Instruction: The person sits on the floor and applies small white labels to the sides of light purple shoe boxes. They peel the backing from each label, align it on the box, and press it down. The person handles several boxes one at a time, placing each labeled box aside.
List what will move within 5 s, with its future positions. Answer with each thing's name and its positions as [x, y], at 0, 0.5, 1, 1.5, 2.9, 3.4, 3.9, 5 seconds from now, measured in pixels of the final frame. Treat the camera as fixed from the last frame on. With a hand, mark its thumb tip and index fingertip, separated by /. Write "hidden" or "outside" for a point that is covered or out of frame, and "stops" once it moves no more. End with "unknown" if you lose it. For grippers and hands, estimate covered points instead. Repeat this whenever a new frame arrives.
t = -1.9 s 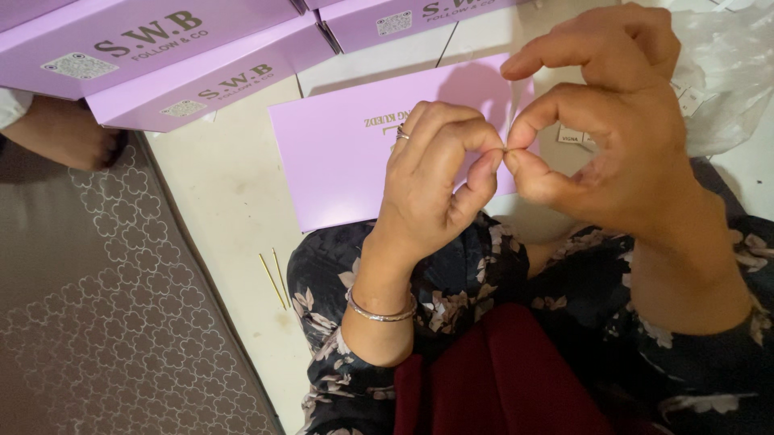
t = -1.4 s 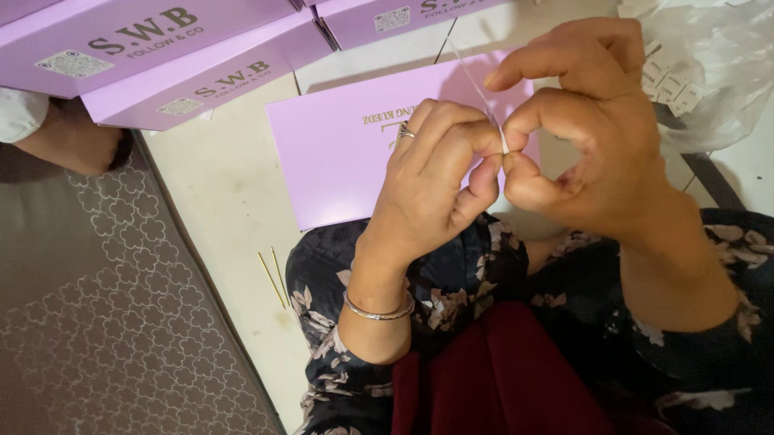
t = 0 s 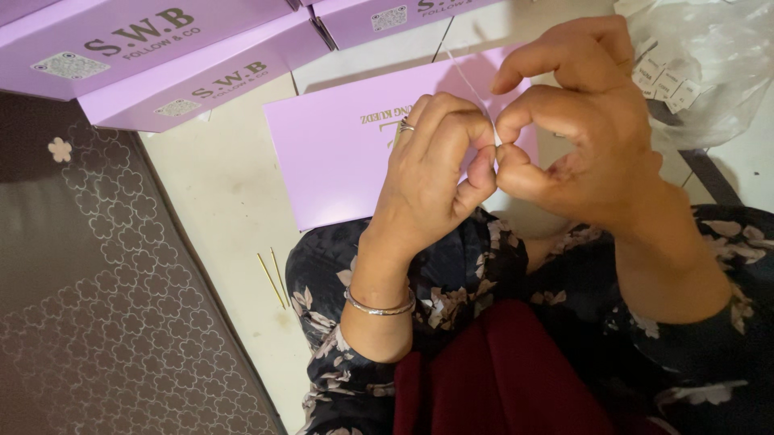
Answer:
white printed label strip: [479, 101] [478, 113] [475, 116] [474, 113] [488, 116] [477, 112] [479, 104] [477, 105]
left hand: [494, 149]/[483, 137] [491, 152]/[478, 140] [487, 150]/[477, 136] [485, 150]/[478, 138] [486, 155]/[473, 146] [485, 156]/[475, 146] [480, 150]/[472, 150] [485, 152]/[474, 143]
right hand: [511, 145]/[516, 135] [511, 158]/[512, 137] [499, 155]/[504, 139] [501, 159]/[503, 143] [500, 155]/[509, 145] [498, 158]/[503, 148] [495, 151]/[508, 137] [498, 146]/[510, 140]

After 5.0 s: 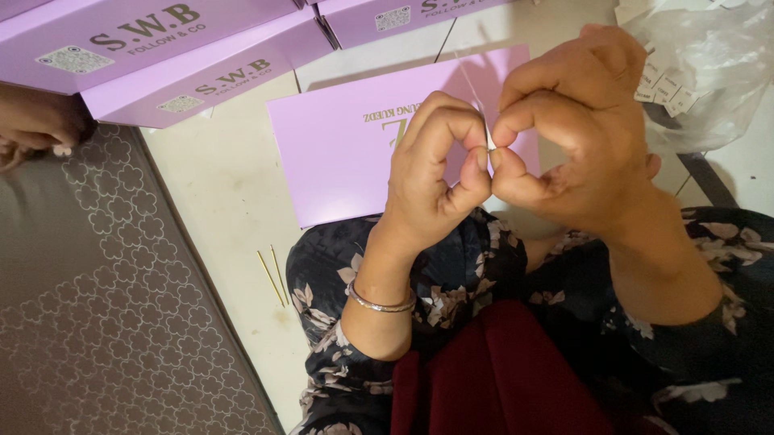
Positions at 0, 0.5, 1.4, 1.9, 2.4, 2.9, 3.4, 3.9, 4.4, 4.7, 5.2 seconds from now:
light purple Cheung Kuedz shoe box: [403, 137] [403, 137] [403, 137] [403, 137] [403, 137] [403, 137] [403, 137] [403, 137] [403, 137] [403, 137] [391, 114]
white printed label strip: [479, 105] [492, 131] [488, 98] [496, 101] [454, 97] [473, 90] [435, 77] [518, 113] [507, 144] [522, 129] outside
thin white backing strip: hidden [501, 131] [499, 109] [504, 101] [495, 71] [514, 47] hidden hidden hidden hidden hidden
left hand: [486, 151]/[475, 142] [477, 146]/[476, 156] [474, 128]/[472, 96] [485, 135]/[478, 108] [425, 101]/[426, 98] [424, 102]/[424, 98] [389, 94]/[394, 92] [482, 149]/[453, 121] [454, 164]/[398, 107] [419, 125]/[342, 62] [446, 182]/[471, 66]
right hand: [499, 146]/[511, 140] [495, 139]/[513, 121] [522, 117]/[537, 111] [520, 119]/[530, 115] [561, 81]/[567, 81] [537, 83]/[543, 76] [682, 16]/[670, 17] [639, 60]/[603, 53] [543, 127]/[544, 126] [567, 114]/[572, 118] [620, 15]/outside

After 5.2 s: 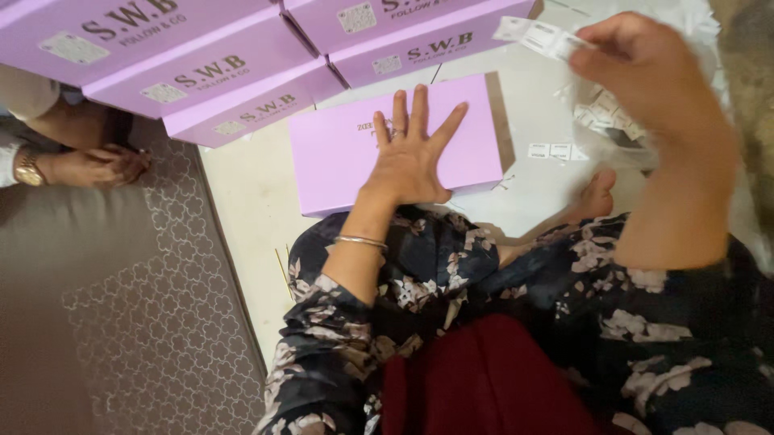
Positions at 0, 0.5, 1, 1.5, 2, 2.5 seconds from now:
light purple Cheung Kuedz shoe box: [397, 144] [373, 132] [500, 199] [492, 157] [533, 166] [575, 232]
white printed label strip: [544, 39] [483, 63] [669, 110] [693, 219] [592, 143] [582, 183]
left hand: [444, 202]/[462, 105] [416, 183]/[423, 102] [513, 296]/[419, 175] [442, 205]/[443, 99] [509, 241]/[491, 129] [529, 284]/[516, 190]
right hand: [576, 64]/[579, 46] [459, 84]/[475, 65] [536, 212]/[658, 148] [753, 196]/[748, 189] [659, 127]/[653, 132] [619, 172]/[635, 166]

